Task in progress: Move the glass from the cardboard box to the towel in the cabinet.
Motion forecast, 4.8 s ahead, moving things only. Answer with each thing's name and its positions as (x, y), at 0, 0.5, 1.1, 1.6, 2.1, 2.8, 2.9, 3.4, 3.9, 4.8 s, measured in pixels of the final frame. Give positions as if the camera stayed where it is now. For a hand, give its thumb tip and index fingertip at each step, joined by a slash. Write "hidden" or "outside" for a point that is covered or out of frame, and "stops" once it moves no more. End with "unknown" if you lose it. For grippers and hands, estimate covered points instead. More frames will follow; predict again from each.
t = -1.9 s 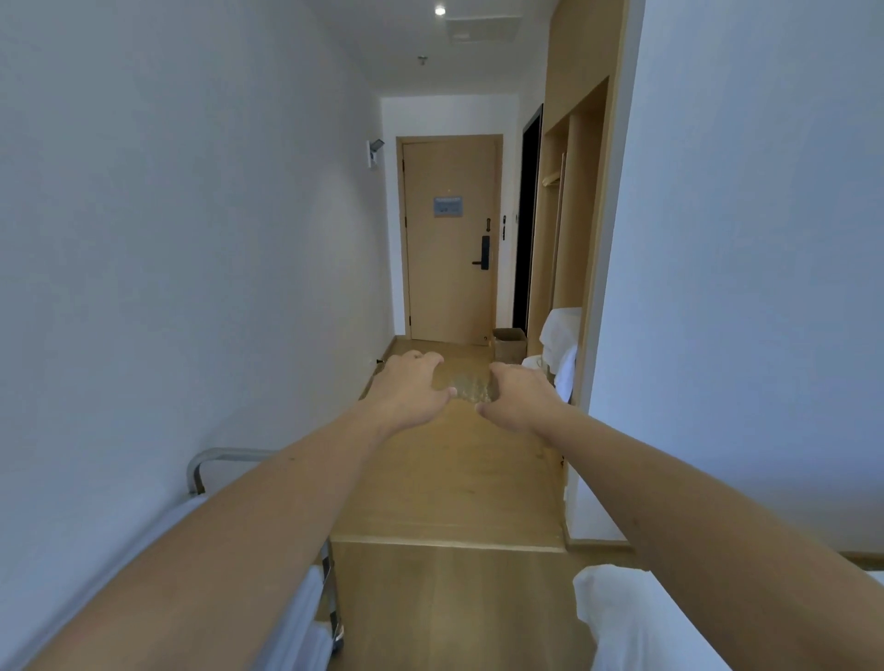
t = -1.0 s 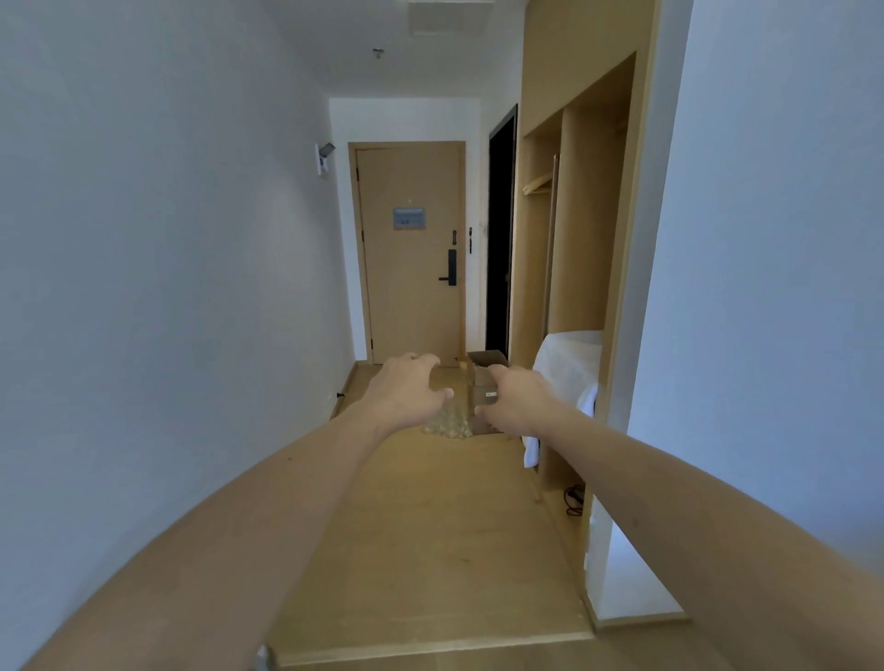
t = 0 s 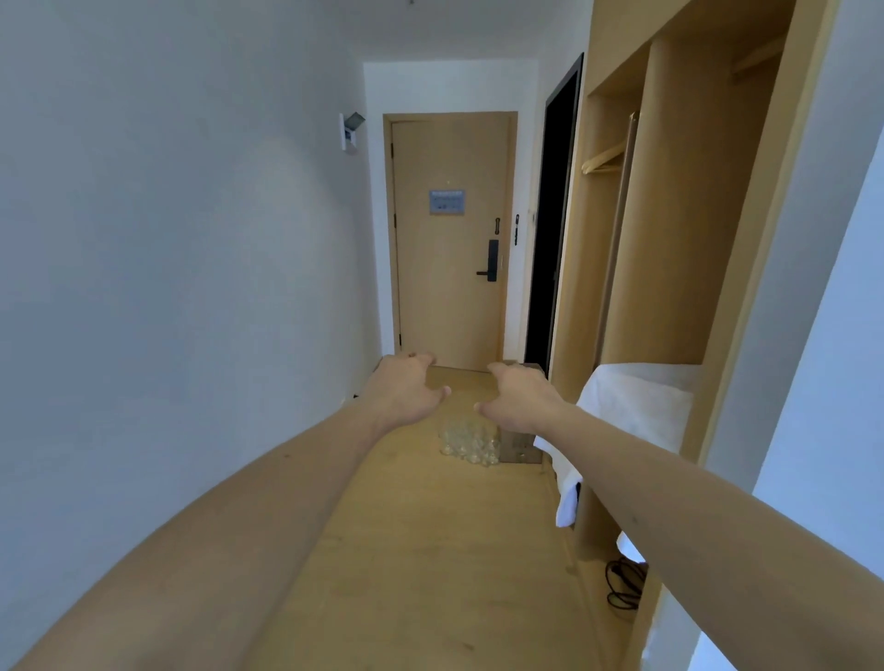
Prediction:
left hand: (449, 385)/(431, 354) (444, 339)/(434, 319) (439, 312)/(433, 301) (463, 294)/(458, 285) (485, 290)/(481, 283) (512, 302)/(513, 299) (517, 309)/(519, 307) (550, 338)/(554, 337) (567, 361)/(571, 363) (568, 394)/(573, 392)
right hand: (476, 403)/(492, 372) (464, 356)/(476, 342) (450, 327)/(461, 314) (473, 304)/(484, 294) (494, 299)/(502, 290) (515, 310)/(525, 307) (519, 315)/(531, 314) (551, 347)/(565, 351) (573, 371)/(583, 379) (570, 407)/(579, 419)

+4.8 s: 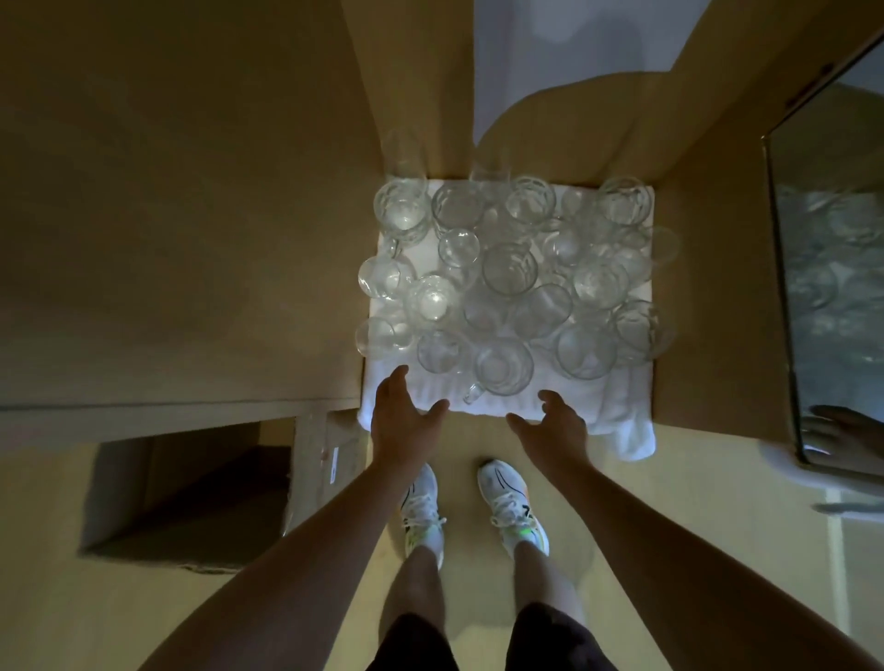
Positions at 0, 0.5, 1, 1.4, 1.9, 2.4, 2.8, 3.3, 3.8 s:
tall clear drinking glass: (439, 350) (439, 350) (443, 351) (448, 355) (446, 377) (430, 309) outside hidden hidden
dimpled glass mug with handle: (501, 367) (501, 367) (501, 367) (510, 370) (520, 380) (553, 292) (607, 39) hidden hidden
left hand: (445, 399)/(402, 365) (449, 384)/(406, 358) (461, 372)/(418, 339) (470, 376)/(430, 341) (475, 398)/(426, 367) (470, 339)/(404, 301) (488, 69)/(323, 18) unknown
right hand: (511, 414)/(542, 393) (477, 403)/(493, 402) (468, 394)/(458, 389) (495, 404)/(488, 415) (524, 413)/(513, 430) (551, 330)/(550, 369) (624, 79)/(604, 157) unknown

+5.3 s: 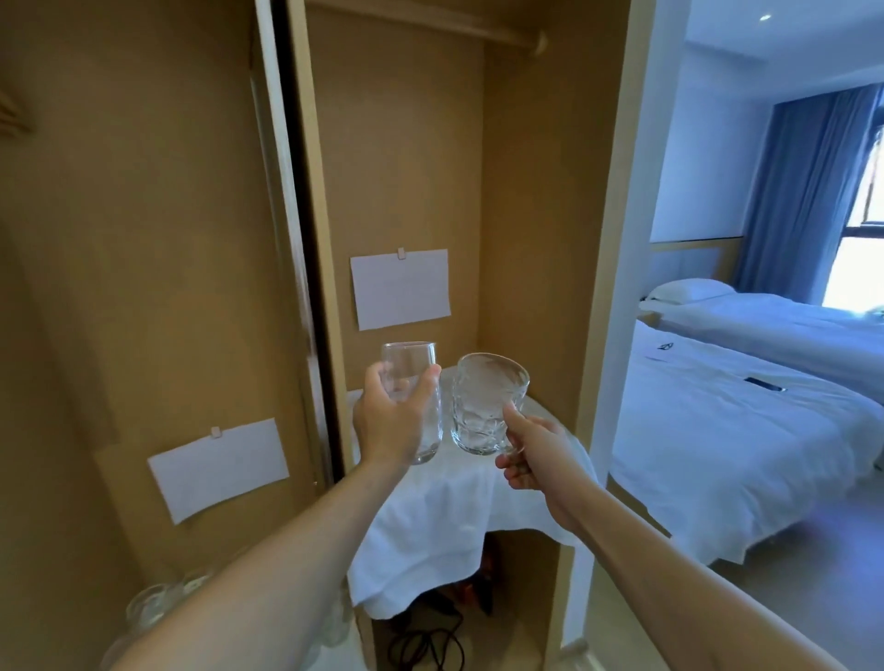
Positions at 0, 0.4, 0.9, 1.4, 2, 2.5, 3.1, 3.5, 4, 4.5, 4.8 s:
tall clear drinking glass: (413, 400) (455, 402) (454, 367) (425, 363) (407, 370) (396, 379) (386, 394) (376, 393) (347, 382) stops
dimpled glass mug with handle: (488, 404) (521, 411) (508, 379) (469, 363) (442, 371) (425, 378) (419, 390) (418, 394) (418, 391) (412, 392) (411, 385)
left hand: (434, 362)/(396, 363) (478, 372)/(433, 369) (470, 343)/(435, 348) (437, 345)/(410, 352) (418, 356)/(388, 361) (409, 376)/(384, 373) (403, 393)/(371, 390) (398, 398)/(363, 391) (371, 390)/(345, 370) (358, 387)/(351, 367) (353, 383)/(351, 368)
right hand: (504, 401)/(512, 439) (540, 405)/(544, 438) (519, 371)/(525, 400) (476, 358)/(481, 376) (447, 367)/(452, 378) (431, 378)/(436, 389) (430, 385)/(432, 398) (429, 404)/(425, 385) (423, 396)/(419, 386) (422, 398)/(419, 381) (417, 391)/(413, 369)

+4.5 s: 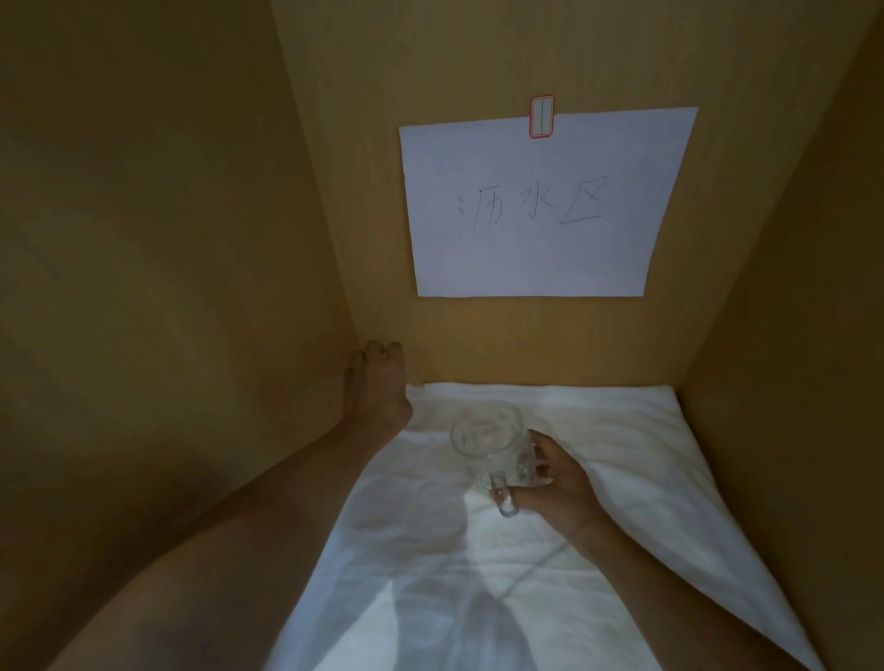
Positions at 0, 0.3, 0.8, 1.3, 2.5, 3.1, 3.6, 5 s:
tall clear drinking glass: (383, 385) (381, 378) (384, 376) (384, 373) hidden (400, 392) stops
dimpled glass mug with handle: (495, 447) (496, 430) (469, 406) (452, 411) (457, 395) stops
left hand: (395, 405)/(394, 362) (387, 395)/(395, 363) (400, 399)/(406, 348) (402, 402)/(410, 351) (440, 400)/(428, 345) (490, 518)/(452, 430) outside/(406, 637) outside
right hand: (492, 500)/(509, 438) (488, 475)/(506, 408) (497, 456)/(460, 412) (449, 428)/(452, 363) (460, 433)/(486, 366) (523, 562)/(549, 454) outside/(533, 640) outside

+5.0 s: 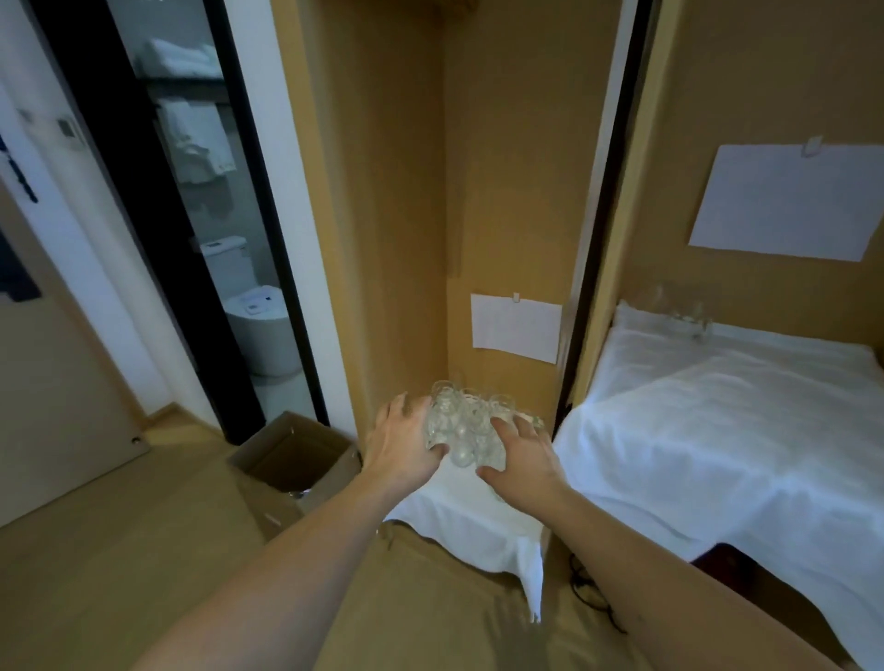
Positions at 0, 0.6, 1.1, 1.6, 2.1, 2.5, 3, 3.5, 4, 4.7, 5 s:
clear rounded glass tumbler: hidden hidden (410, 430) (410, 430) (410, 430) (410, 430) (410, 430) (408, 430) (408, 420) (411, 328) (405, 282)
clear glass tumbler: hidden hidden (462, 449) (462, 449) (462, 449) (462, 449) (462, 449) (462, 454) (459, 442) (459, 350) (458, 295)
left hand: (449, 439)/(429, 392) (420, 422)/(401, 389) (421, 411)/(401, 391) (411, 411)/(394, 400) (416, 421)/(394, 416) (421, 428)/(391, 426) (422, 430)/(394, 426) (420, 428)/(400, 423) (422, 421)/(404, 413) (426, 325)/(404, 316) (421, 265)/(394, 257)
right hand: (479, 464)/(496, 413) (445, 446)/(457, 414) (448, 435)/(460, 415) (435, 436)/(450, 423) (429, 434)/(448, 427) (439, 434)/(458, 422) (448, 444)/(463, 422) (450, 449)/(464, 429) (448, 436)/(463, 420) (440, 342)/(468, 325) (443, 279)/(469, 271)

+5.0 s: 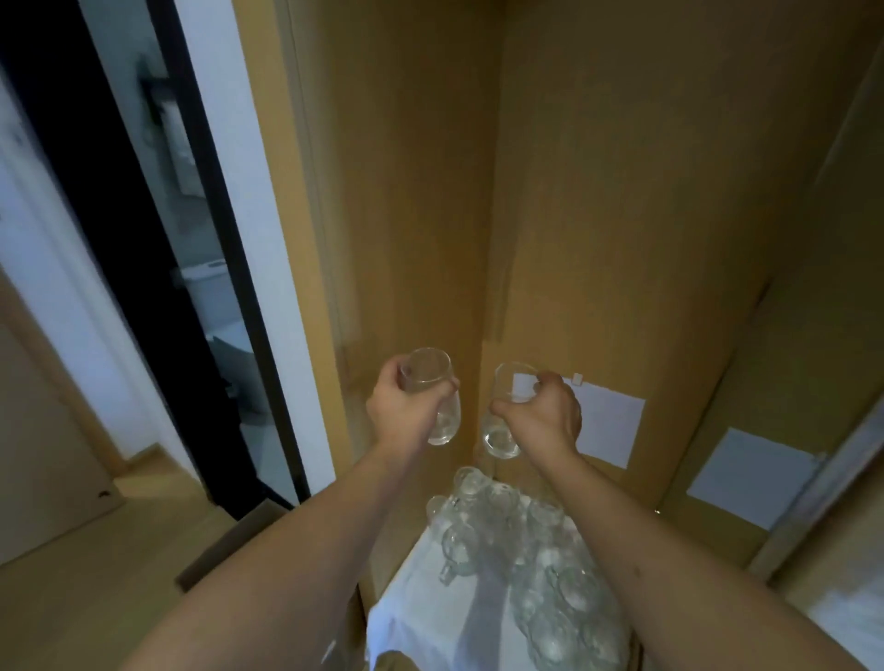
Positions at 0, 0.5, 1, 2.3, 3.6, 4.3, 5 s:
clear rounded glass tumbler: (431, 396) (418, 320) (374, 334) outside outside outside outside
clear glass tumbler: (510, 410) (520, 340) (512, 352) hidden outside outside outside
left hand: (458, 379)/(416, 358) (448, 259)/(399, 246) (404, 247)/(362, 228) unknown
right hand: (491, 398)/(531, 380) (486, 289)/(541, 274) (467, 263)/(532, 265) unknown

